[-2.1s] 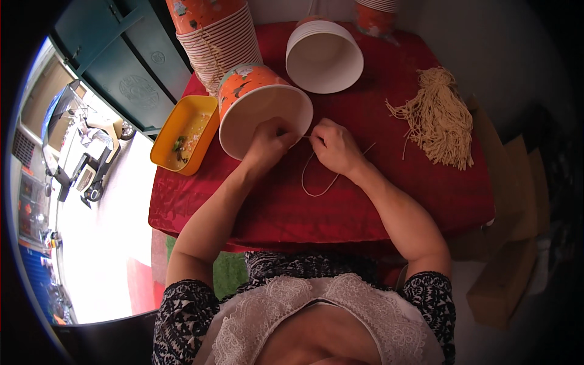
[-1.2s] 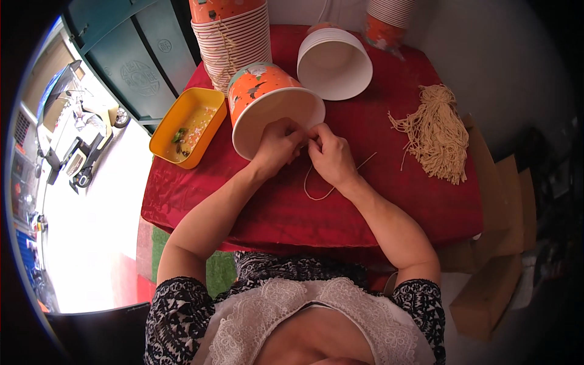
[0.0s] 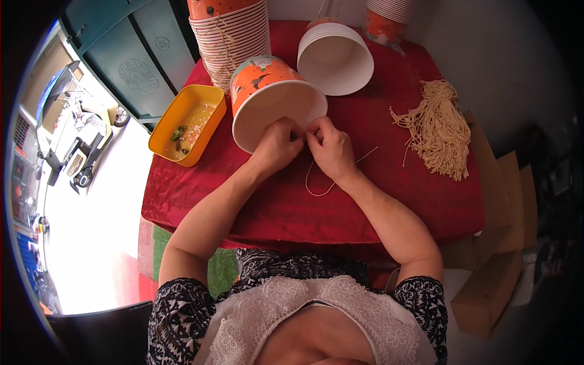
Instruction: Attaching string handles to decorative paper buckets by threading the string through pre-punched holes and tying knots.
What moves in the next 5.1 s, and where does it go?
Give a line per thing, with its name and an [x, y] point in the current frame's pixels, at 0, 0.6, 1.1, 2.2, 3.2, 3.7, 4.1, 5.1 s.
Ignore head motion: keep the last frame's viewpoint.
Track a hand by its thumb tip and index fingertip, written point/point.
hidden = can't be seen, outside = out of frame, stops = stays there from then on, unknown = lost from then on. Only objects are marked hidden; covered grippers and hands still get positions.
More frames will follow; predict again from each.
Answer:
orange patterned paper bucket: [276, 102] [275, 102] [278, 102] [274, 102] [268, 103] [268, 102] [269, 102] [298, 109]
single beige string: [314, 194] [315, 195] [315, 195] [313, 195] [312, 196] [313, 195] [312, 194] [330, 173]
left hand: [300, 142]/[298, 137] [299, 139]/[298, 137] [300, 140]/[298, 136] [300, 138]/[296, 137] [293, 135]/[287, 137] [291, 138]/[286, 138] [293, 139]/[287, 139] [326, 188]/[319, 178]
right hand: [310, 133]/[312, 129] [310, 135]/[311, 132] [308, 137]/[308, 135] [310, 134]/[311, 134] [306, 149]/[308, 151] [310, 139]/[321, 146] [309, 133]/[316, 141] [349, 107]/[348, 110]

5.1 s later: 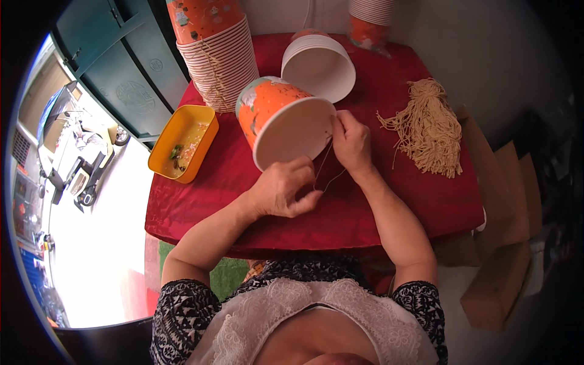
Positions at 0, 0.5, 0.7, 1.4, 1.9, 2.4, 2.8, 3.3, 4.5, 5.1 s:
orange patterned paper bucket: [286, 122] [301, 123] [303, 122] [297, 134] [281, 148] [248, 143] [253, 162] [253, 162] [253, 162] [253, 156]
single beige string: [319, 181] [321, 177] [323, 177] [326, 182] [325, 182] [284, 186] [311, 180] [315, 167] [301, 150] [296, 148]
left hand: [315, 195]/[308, 186] [327, 221]/[317, 209] [329, 219]/[319, 209] [297, 156]/[295, 86] [251, 143]/[264, 95] [209, 146]/[217, 136] [203, 186]/[182, 168] [291, 217]/[290, 210] [242, 172]/[244, 172] [253, 166]/[249, 167]
right hand: [333, 116]/[333, 119] [349, 113]/[347, 108] [350, 115]/[348, 111] [340, 116]/[339, 112] [326, 124]/[328, 114] [317, 255]/[316, 258] [359, 198]/[344, 215] [354, 188]/[340, 198] [313, 186]/[322, 194] [295, 185]/[306, 194]

